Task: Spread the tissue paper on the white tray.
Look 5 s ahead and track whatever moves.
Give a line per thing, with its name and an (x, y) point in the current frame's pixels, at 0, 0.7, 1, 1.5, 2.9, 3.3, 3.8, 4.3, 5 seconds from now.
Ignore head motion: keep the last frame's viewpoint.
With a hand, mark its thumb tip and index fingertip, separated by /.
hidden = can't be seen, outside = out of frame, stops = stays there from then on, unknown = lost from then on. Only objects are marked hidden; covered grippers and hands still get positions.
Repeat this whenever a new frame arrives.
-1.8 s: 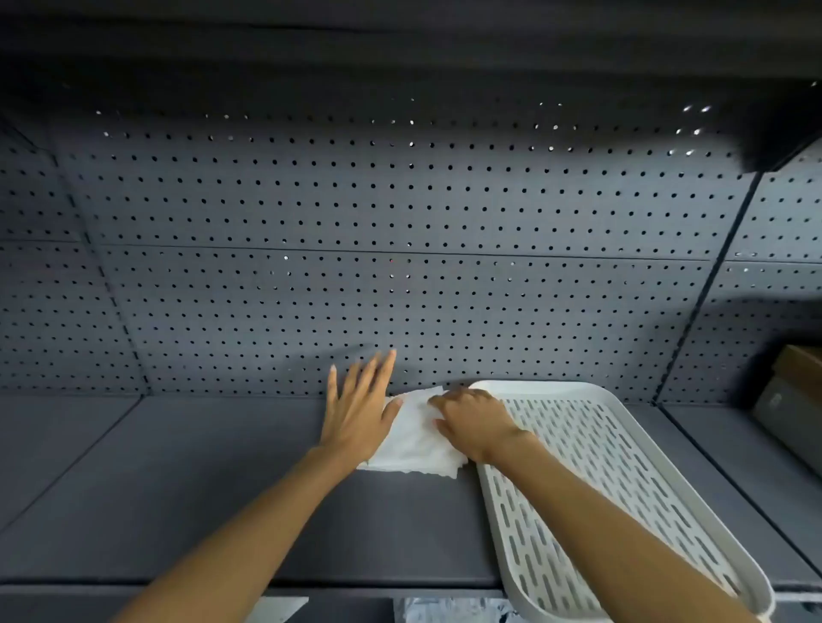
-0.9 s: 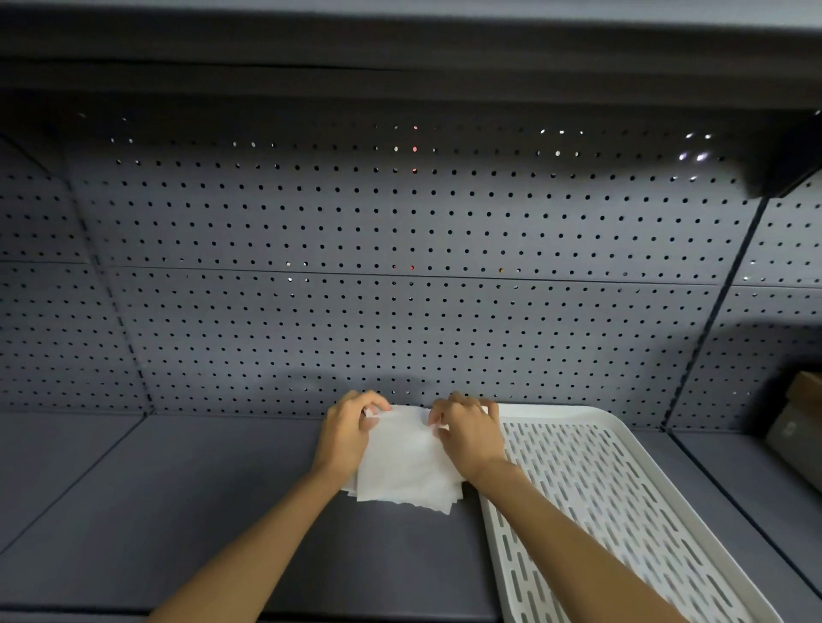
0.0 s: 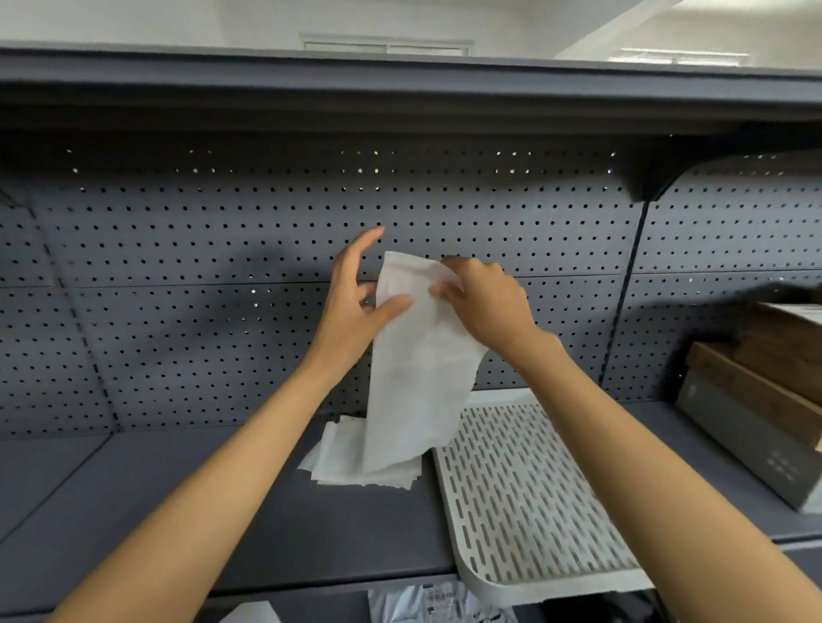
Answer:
white tissue paper sheet: (417, 360) (567, 354) (570, 420) (543, 489) (565, 482) (574, 483) (628, 443) (601, 465) (533, 470)
left hand: (411, 294)/(384, 227) (490, 331)/(486, 349) (503, 395)/(476, 403) (473, 459)/(467, 415) (465, 482)/(473, 497) (481, 452)/(481, 466) (489, 334)/(489, 361) (451, 309)/(457, 330) (425, 397)/(419, 386)
right hand: (437, 278)/(442, 267) (626, 331)/(633, 316) (625, 408)/(655, 396) (586, 470)/(606, 433) (638, 468)/(622, 471) (614, 451)/(618, 453) (686, 351)/(661, 336) (635, 317)/(616, 292) (579, 384)/(572, 370)

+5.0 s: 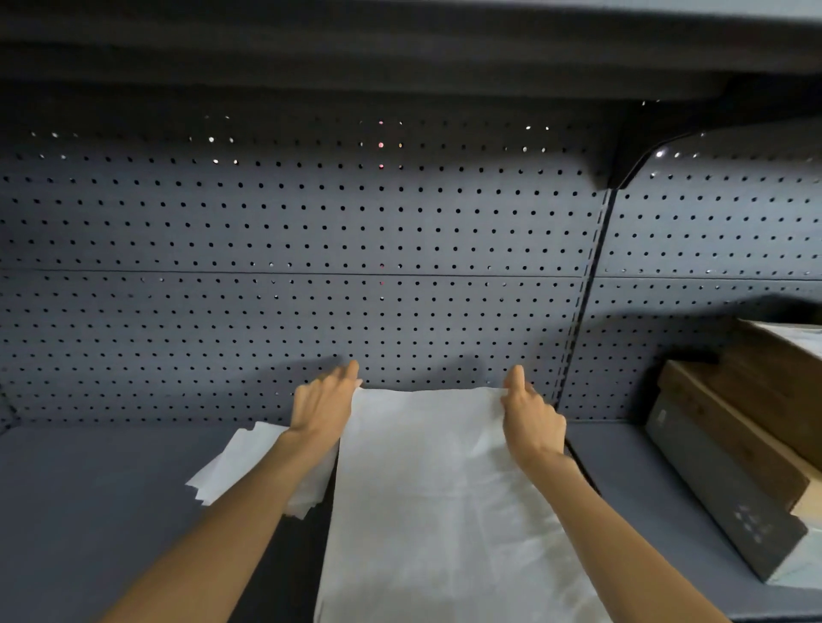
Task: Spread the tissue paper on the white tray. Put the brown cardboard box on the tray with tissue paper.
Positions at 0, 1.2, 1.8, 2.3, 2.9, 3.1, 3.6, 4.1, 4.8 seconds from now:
white tissue paper sheet: (443, 507) (451, 544) stops
small taped brown cardboard box with label: (777, 383) (777, 383) (777, 383) outside outside outside (734, 369) (703, 346) (715, 373)
left hand: (349, 407)/(340, 395) (439, 448)/(432, 408) (659, 356)/(641, 359) outside/(821, 319) outside/(792, 334) outside/(789, 319) (768, 316)/(715, 299) (746, 351)/(675, 295) (696, 357)/(640, 324)
right hand: (523, 403)/(517, 386) (454, 457)/(478, 423) (672, 388)/(663, 386) outside outside outside (800, 340)/(772, 309) (765, 333)/(752, 297) outside/(732, 293)

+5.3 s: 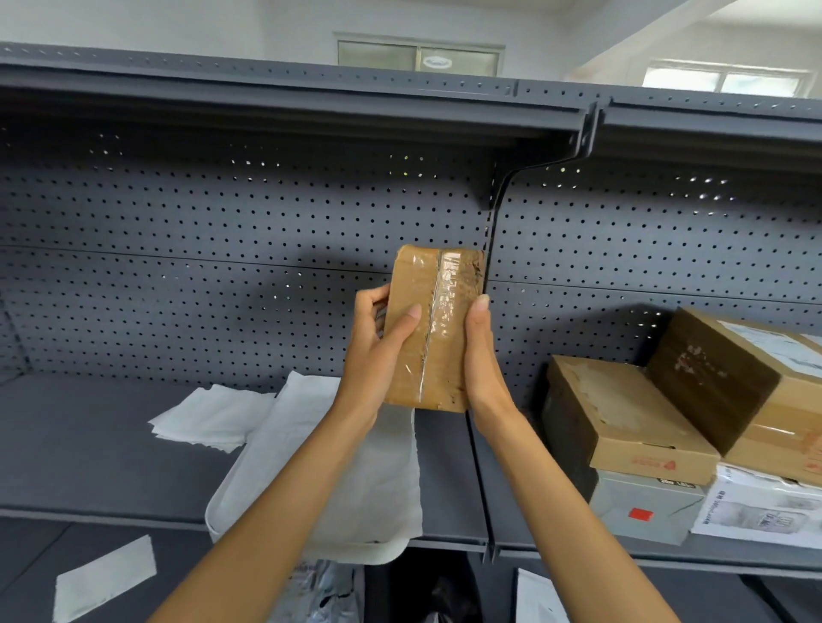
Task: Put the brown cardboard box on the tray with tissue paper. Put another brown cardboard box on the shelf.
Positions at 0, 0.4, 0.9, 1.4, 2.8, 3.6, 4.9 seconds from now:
small taped brown cardboard box with label: (434, 329) (354, 317) (331, 365) (333, 423) stops
flat brown box and grey box stack: (627, 443) (627, 443) (627, 443) (627, 443) (627, 443) (615, 439) (576, 435)
left hand: (416, 305)/(400, 288) (333, 292)/(311, 271) (308, 319)/(333, 339) (316, 388)/(330, 396) (589, 380)/(595, 370) (642, 423)/(604, 396) (584, 423)/(550, 414)
right hand: (474, 291)/(442, 291) (401, 281)/(371, 303) (336, 334)/(359, 330) (320, 402)/(348, 380) (681, 384)/(662, 385) (673, 474)/(665, 421) (626, 464)/(632, 412)

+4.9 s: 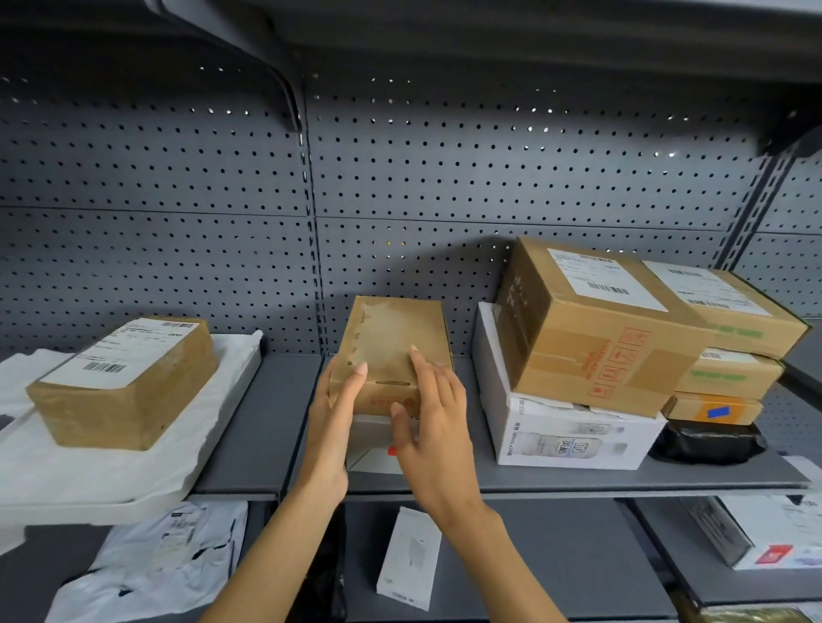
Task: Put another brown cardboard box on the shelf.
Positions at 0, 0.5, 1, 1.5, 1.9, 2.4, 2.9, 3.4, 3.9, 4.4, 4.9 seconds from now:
flat brown box and grey box stack: (392, 376) (398, 377) (370, 332) (132, 310) outside outside outside outside outside outside outside
left hand: (366, 363)/(353, 357) (371, 360)/(356, 350) (326, 322)/(319, 304) outside/(22, 289) outside outside outside outside outside outside outside
right hand: (401, 402)/(414, 348) (439, 368)/(453, 340) (410, 326)/(426, 305) (134, 291)/(174, 259) outside outside outside outside outside outside outside

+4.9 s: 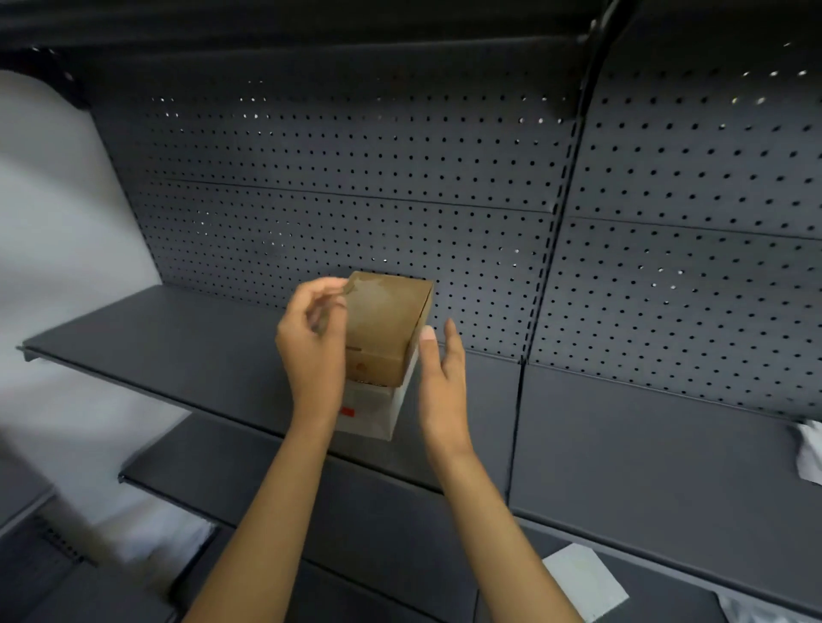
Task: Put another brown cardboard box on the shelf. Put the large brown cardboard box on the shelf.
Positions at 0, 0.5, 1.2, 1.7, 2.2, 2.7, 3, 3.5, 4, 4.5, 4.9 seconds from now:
left hand: (339, 303)/(346, 286) (779, 415)/outside unknown
right hand: (426, 329)/(447, 314) outside unknown

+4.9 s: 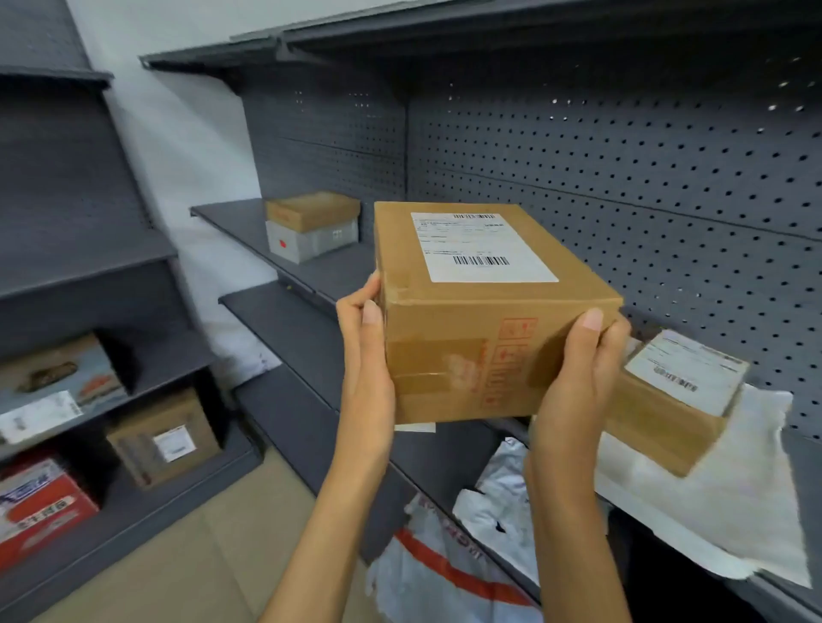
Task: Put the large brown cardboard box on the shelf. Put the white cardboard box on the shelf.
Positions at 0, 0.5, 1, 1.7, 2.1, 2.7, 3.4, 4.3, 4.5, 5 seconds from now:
large brown cardboard box with red print: (485, 308) (388, 237) (359, 213) (331, 213) (323, 209) (314, 203) (331, 210) hidden hidden hidden
left hand: (369, 304)/(384, 279) (314, 232)/(330, 222) (318, 217)/(327, 206) (312, 207)/(322, 204) (316, 215)/(324, 209) (332, 220)/(342, 221) (422, 243)/(443, 261) outside outside unknown
right hand: (595, 318)/(572, 302) (455, 240)/(445, 235) (419, 220)/(406, 221) (375, 232)/(385, 229) (351, 225)/(369, 219) (335, 232)/(357, 222) (439, 275)/(437, 267) outside outside unknown

